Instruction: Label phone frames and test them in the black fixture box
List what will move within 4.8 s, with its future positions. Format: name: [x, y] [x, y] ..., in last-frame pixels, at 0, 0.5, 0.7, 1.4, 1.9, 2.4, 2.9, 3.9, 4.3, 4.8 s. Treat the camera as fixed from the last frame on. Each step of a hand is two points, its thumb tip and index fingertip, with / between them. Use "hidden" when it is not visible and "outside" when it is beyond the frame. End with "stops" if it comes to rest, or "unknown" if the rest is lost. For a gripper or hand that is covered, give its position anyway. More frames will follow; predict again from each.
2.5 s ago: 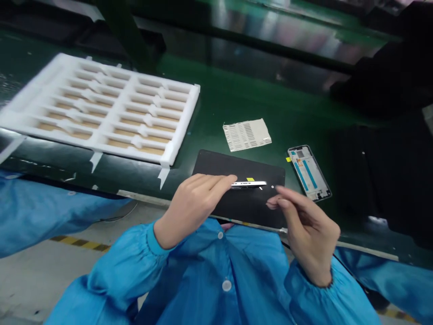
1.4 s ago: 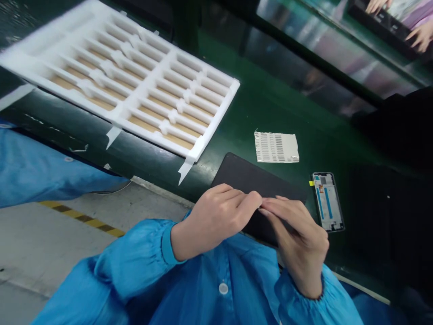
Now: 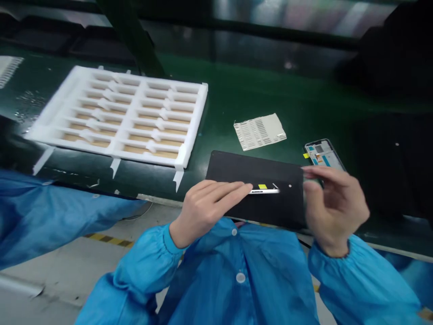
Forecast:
phone frame with yellow tab: [245, 191] [247, 188] [246, 189] [246, 193] [246, 196] [246, 196] [246, 194] [239, 194] [202, 170] [136, 147]
left hand: [234, 196]/[248, 190] [242, 197]/[255, 189] [247, 196]/[258, 181] [251, 199]/[256, 198] [253, 201]/[258, 199] [246, 208]/[257, 206] [248, 196]/[254, 195] [248, 203]/[260, 195] [179, 206]/[163, 174] [146, 211]/[138, 192]
right hand: [293, 184]/[295, 173] [285, 184]/[281, 186] [298, 184]/[301, 180] [267, 202]/[263, 194] [269, 196]/[262, 198] [262, 206]/[252, 178] [279, 194]/[275, 190] [269, 196]/[264, 186] [226, 176]/[225, 173] [161, 151]/[162, 150]

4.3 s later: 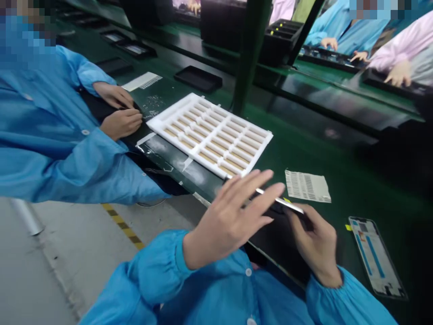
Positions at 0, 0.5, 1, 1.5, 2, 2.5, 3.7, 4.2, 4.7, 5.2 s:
phone frame with yellow tab: [265, 196] [217, 157] stops
phone frame with yellow tab: hidden hidden hidden outside outside [344, 237] [315, 224] stops
shallow black tray: hidden hidden outside outside outside outside [363, 120] stops
left hand: [266, 217]/[278, 192] [211, 207]/[215, 191] [249, 220]/[259, 210] [377, 310]/[399, 312] outside [329, 227]/[322, 220] [314, 214]/[307, 217] stops
right hand: [286, 210]/[284, 207] [235, 168]/[233, 167] [273, 186]/[277, 172] outside outside outside [328, 196]/[324, 198] [328, 201]/[326, 203] [338, 199]/[334, 202] [328, 202]/[329, 204]

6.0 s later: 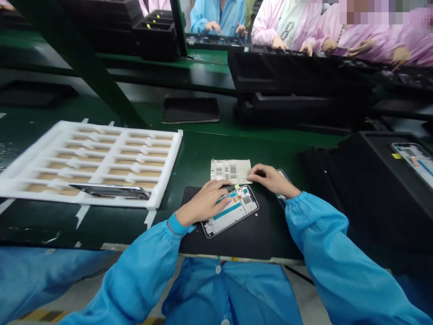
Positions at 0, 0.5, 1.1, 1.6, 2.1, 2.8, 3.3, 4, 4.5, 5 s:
phone frame with yellow tab: [229, 212] [231, 211] [232, 213] [232, 218] [231, 226] [231, 226] [231, 226] [231, 226] [236, 220] [235, 224]
small white paper scrap: hidden hidden hidden hidden hidden hidden [225, 217] [202, 197] stops
left hand: [232, 199]/[230, 201] [232, 199]/[230, 202] [234, 202]/[230, 203] [237, 208]/[234, 210] [241, 200]/[238, 194] [229, 218]/[230, 220] [224, 214]/[224, 224] [198, 193]/[199, 193] [234, 204]/[229, 206] [239, 230]/[244, 224]
right hand: [249, 175]/[251, 177] [246, 180]/[248, 181] [249, 169]/[250, 169] [252, 172]/[251, 167] [246, 194]/[247, 187] [235, 220]/[228, 216] [231, 221]/[226, 223] [252, 201]/[250, 204] [271, 199]/[269, 202] [254, 227]/[251, 219]

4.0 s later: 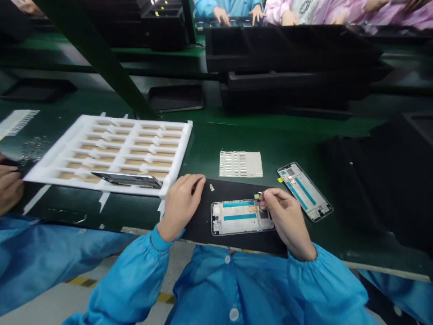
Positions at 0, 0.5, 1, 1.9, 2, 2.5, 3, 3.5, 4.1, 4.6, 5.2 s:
phone frame with yellow tab: [242, 217] [246, 211] [246, 215] [253, 208] [253, 207] [248, 219] [240, 212] [239, 212] [233, 227] [231, 228] [235, 228]
left hand: [208, 182]/[208, 183] [244, 195]/[239, 197] [249, 221]/[255, 216] [255, 210]/[259, 209] [253, 211]/[259, 209] [252, 200]/[258, 200] [247, 194]/[251, 196] [242, 210]/[252, 205] [232, 233]/[238, 224] [229, 234]/[237, 226] [228, 236]/[237, 230]
right hand: [264, 192]/[262, 195] [285, 191]/[283, 194] [266, 219]/[263, 211] [278, 214]/[263, 210] [278, 214]/[261, 209] [258, 172]/[257, 174] [256, 169]/[255, 173] [268, 193]/[270, 190] [251, 228]/[244, 224] [268, 239]/[241, 230] [258, 243]/[241, 231]

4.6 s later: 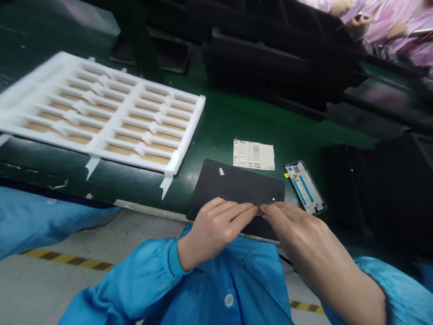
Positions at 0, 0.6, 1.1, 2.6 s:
phone frame with yellow tab: [249, 212] [251, 214] [235, 213] [223, 207]
left hand: [249, 217]/[256, 211] [249, 220]/[256, 215] [218, 218]/[229, 214] [220, 211]/[228, 206]
right hand: [291, 226]/[261, 215] [269, 230]/[259, 216] [266, 223]/[264, 203] [238, 204]/[233, 205]

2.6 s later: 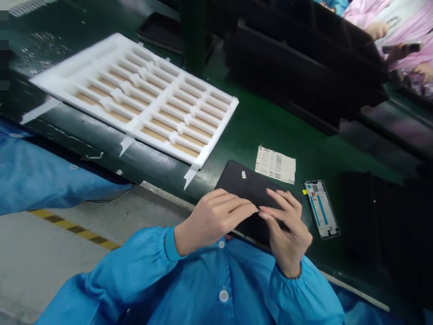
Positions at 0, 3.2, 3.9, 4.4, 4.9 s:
phone frame with yellow tab: hidden outside [305, 225] [279, 221] [269, 217]
shallow black tray: hidden outside outside [417, 120] [350, 119]
right hand: [262, 210]/[260, 209] outside outside [399, 143]/[390, 141] [323, 145]/[319, 141]

